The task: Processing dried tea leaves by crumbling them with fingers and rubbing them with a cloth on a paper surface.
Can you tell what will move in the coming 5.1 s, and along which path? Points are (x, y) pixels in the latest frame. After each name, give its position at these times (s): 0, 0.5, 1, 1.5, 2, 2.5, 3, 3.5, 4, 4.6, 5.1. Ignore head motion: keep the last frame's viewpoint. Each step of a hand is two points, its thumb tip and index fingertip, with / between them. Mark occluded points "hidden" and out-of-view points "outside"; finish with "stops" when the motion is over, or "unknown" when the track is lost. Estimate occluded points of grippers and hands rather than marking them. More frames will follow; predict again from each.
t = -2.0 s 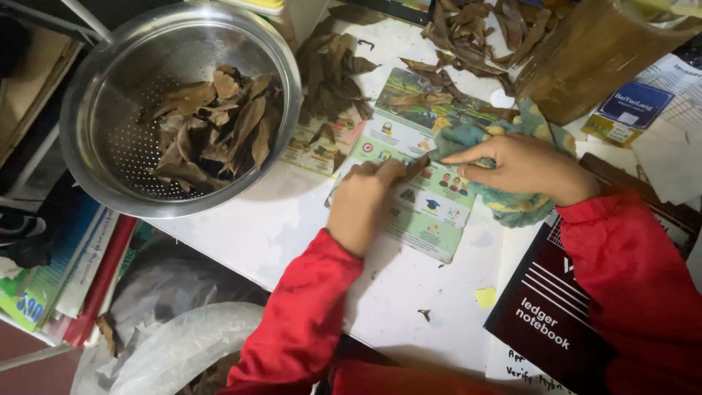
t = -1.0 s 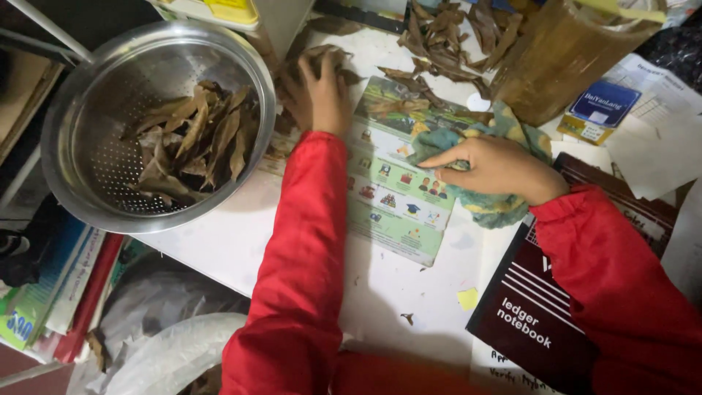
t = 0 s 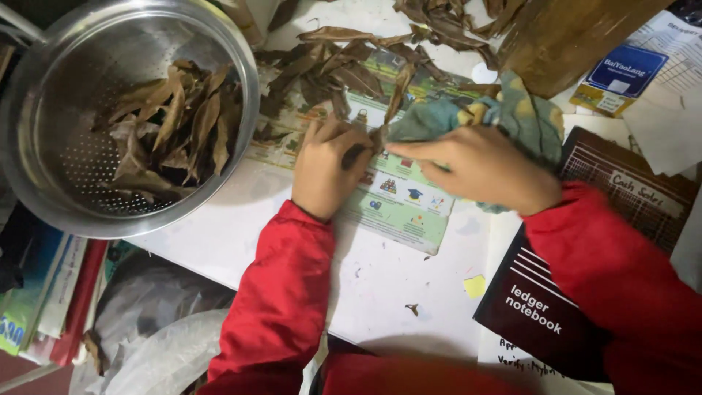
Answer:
teal and yellow cloth: (494, 132) (491, 128) (492, 127) (484, 129) (481, 133) (481, 130) (485, 129) (486, 131) (474, 136) (477, 128) (480, 123)
small tan dried leaf: (374, 143) (381, 138) (382, 145) (384, 157) (387, 158) (388, 167) (390, 159) stops
left hand: (371, 151)/(371, 144) (372, 163)/(377, 152) (367, 151)/(363, 148) (381, 184)/(381, 149) (389, 187)/(389, 143) (388, 188)/(388, 142) (395, 195)/(391, 145) (380, 146)/(391, 135) (387, 181)/(392, 134) (391, 186)/(389, 135) (388, 164)/(380, 142)
right hand: (422, 161)/(396, 149) (418, 147)/(392, 142) (418, 157)/(400, 159) (394, 162)/(383, 157) (407, 165)/(387, 155) (431, 167)/(383, 162) (440, 188)/(392, 181) (442, 192)/(396, 188) (435, 178)/(398, 178) (444, 174)/(400, 168) (431, 176)/(407, 164)

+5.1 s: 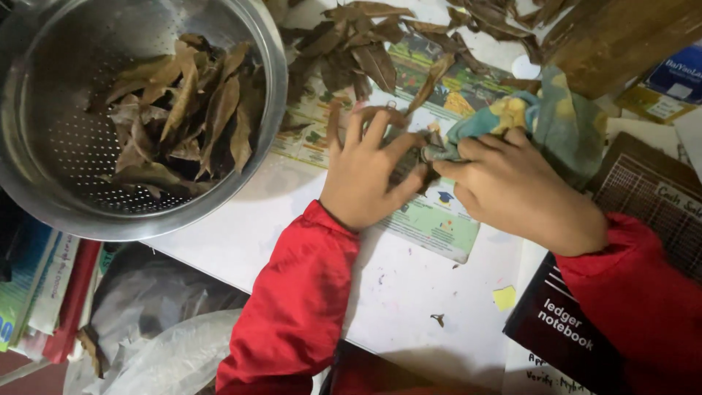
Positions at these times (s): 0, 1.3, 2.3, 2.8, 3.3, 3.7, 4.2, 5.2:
teal and yellow cloth: (529, 126) (525, 134) (542, 132) (541, 134) (528, 129) (529, 130) (529, 128) (536, 120)
small tan dried leaf: (428, 162) (426, 169) (450, 155) (436, 152) (428, 155) (425, 164) (430, 148) (430, 146)
left hand: (427, 168)/(417, 142) (425, 186)/(429, 140) (434, 157)/(431, 164) (434, 182)/(424, 178) (425, 194)/(436, 133) (423, 196)/(428, 129) (426, 197)/(425, 123) (443, 184)/(427, 179)
right hand: (466, 181)/(439, 166) (479, 199)/(438, 174) (485, 149)/(467, 141) (485, 192)/(435, 185) (505, 191)/(427, 184) (484, 163)/(427, 144) (484, 188)/(428, 180) (488, 179)/(438, 162)

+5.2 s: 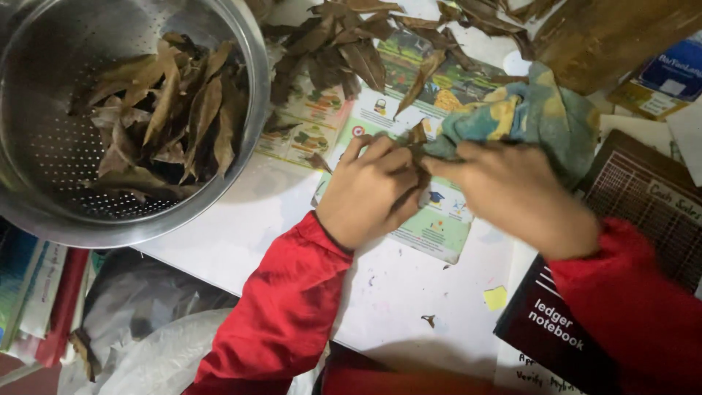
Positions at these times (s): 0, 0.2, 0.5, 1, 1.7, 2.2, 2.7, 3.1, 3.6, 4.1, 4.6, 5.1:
teal and yellow cloth: (524, 118) (527, 118) (520, 135) (517, 150) (516, 170) (517, 172) (517, 169) (515, 169) (526, 167) (486, 142) (479, 139) (475, 155)
small tan dried leaf: (417, 148) (421, 164) (425, 160) (425, 150) (408, 141) (170, 117) (142, 115) stops
broad brown dried leaf: (365, 64) (365, 64) (365, 64) (365, 64) (365, 64) (365, 64) (365, 53) (405, 104) (389, 167) (391, 190) stops
left hand: (430, 186)/(414, 181) (413, 183)/(410, 167) (389, 160)/(407, 148) (396, 164)/(409, 154) (395, 179)/(398, 174) (184, 127)/(168, 105) (386, 70)/(379, 70) (379, 100)/(370, 84) (388, 231)/(363, 194) (397, 260)/(386, 224) (395, 267)/(388, 248) (395, 270)/(390, 253)
right hand: (477, 179)/(428, 162) (477, 166)/(423, 133) (480, 214)/(421, 187) (445, 223)/(403, 194) (437, 242)/(403, 233) (435, 225)/(391, 232) (437, 226)/(392, 232) (430, 229)/(401, 222) (484, 158)/(456, 125) (430, 205)/(390, 182) (417, 202)/(392, 173) (413, 253)/(394, 242)

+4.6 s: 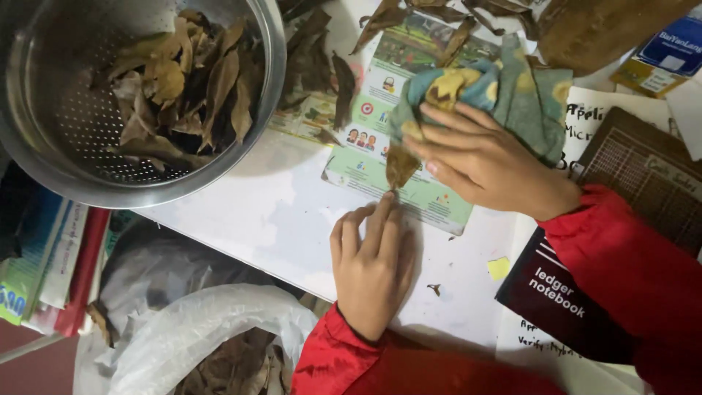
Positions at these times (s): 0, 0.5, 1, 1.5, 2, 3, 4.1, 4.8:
teal and yellow cloth: (488, 104) (485, 118) (471, 114) (469, 75) (484, 62) (463, 98) (456, 95) (471, 71)
broad brown dried leaf: (403, 156) (403, 153) (403, 151) (404, 149) (412, 144) (396, 169) (390, 161) (404, 141)
left hand: (406, 228)/(399, 210) (405, 233)/(400, 216) (413, 232)/(402, 223) (413, 233)/(399, 225) (407, 205)/(402, 203) (408, 208)/(395, 196) (412, 221)/(397, 192) (412, 222)/(399, 193)
right hand: (427, 167)/(403, 140) (423, 214)/(405, 205) (415, 183)/(388, 181) (420, 130)/(397, 109) (437, 123)/(411, 100) (414, 184)/(382, 161) (408, 157)/(371, 137) (423, 109)/(402, 94)

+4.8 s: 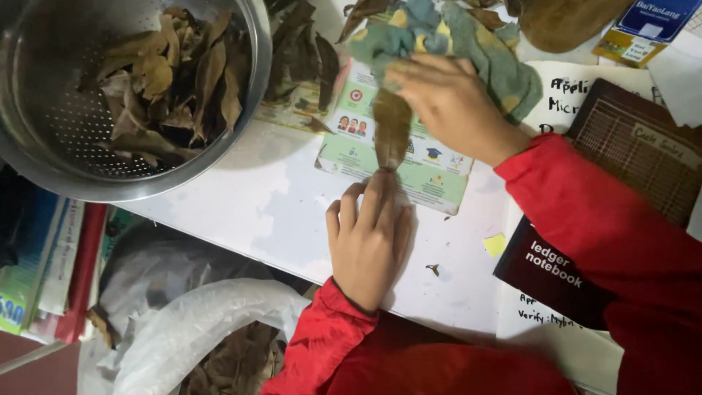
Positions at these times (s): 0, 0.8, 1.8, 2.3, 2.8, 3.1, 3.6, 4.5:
teal and yellow cloth: (452, 55) (446, 89) (434, 88) (449, 72) (449, 76) (465, 69) (474, 63) (488, 52)
broad brown dried leaf: (391, 124) (383, 135) (385, 147) (393, 133) (390, 135) (395, 121) (401, 108) (155, 54)
left hand: (404, 205)/(390, 177) (404, 207)/(385, 181) (404, 204)/(380, 173) (391, 196)/(381, 173) (390, 193)/(389, 192) (386, 157)/(388, 159) (403, 134)/(376, 113) (179, 29)/(143, 14)
right hand: (408, 95)/(387, 82) (390, 121)/(372, 111) (403, 135)/(371, 141) (418, 105)/(378, 107) (415, 118)/(390, 118) (425, 105)/(400, 93) (438, 103)/(412, 85) (442, 93)/(420, 75)

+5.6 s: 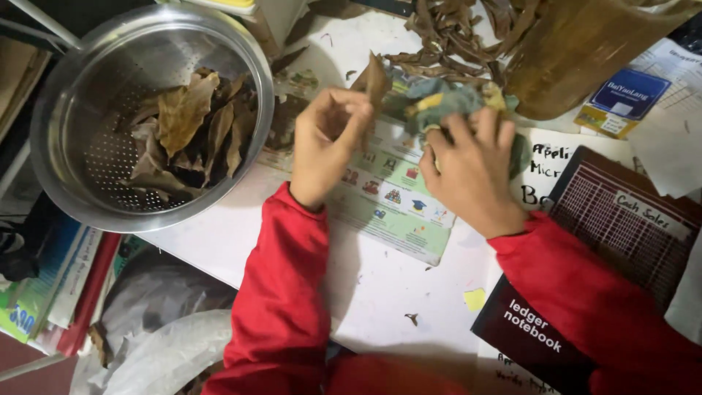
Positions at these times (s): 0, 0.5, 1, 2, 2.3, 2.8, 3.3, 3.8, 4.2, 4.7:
teal and yellow cloth: (461, 115) (442, 122) (442, 122) (447, 132) (456, 126) (436, 150) (438, 150) (429, 153) (447, 145) (450, 147)
pointed light brown dried leaf: (372, 90) (399, 150) (378, 186) (390, 195) (389, 195) (381, 180) (385, 203) (386, 181) (389, 197) (388, 201)
left hand: (371, 108)/(369, 99) (404, 159)/(391, 147) (380, 195)/(357, 181) (395, 210)/(380, 170) (401, 225)/(381, 173) (397, 231)/(384, 168) (402, 235)/(380, 162) (399, 239)/(377, 163) (402, 238)/(377, 171) (404, 239)/(383, 163)
right hand: (432, 146)/(436, 140) (410, 149)/(410, 145) (394, 168)/(385, 162) (400, 158)/(401, 136) (426, 140)/(432, 143) (384, 215)/(386, 213) (384, 187)/(389, 194) (389, 213)/(382, 215) (394, 157)/(396, 160) (395, 178)/(391, 177)

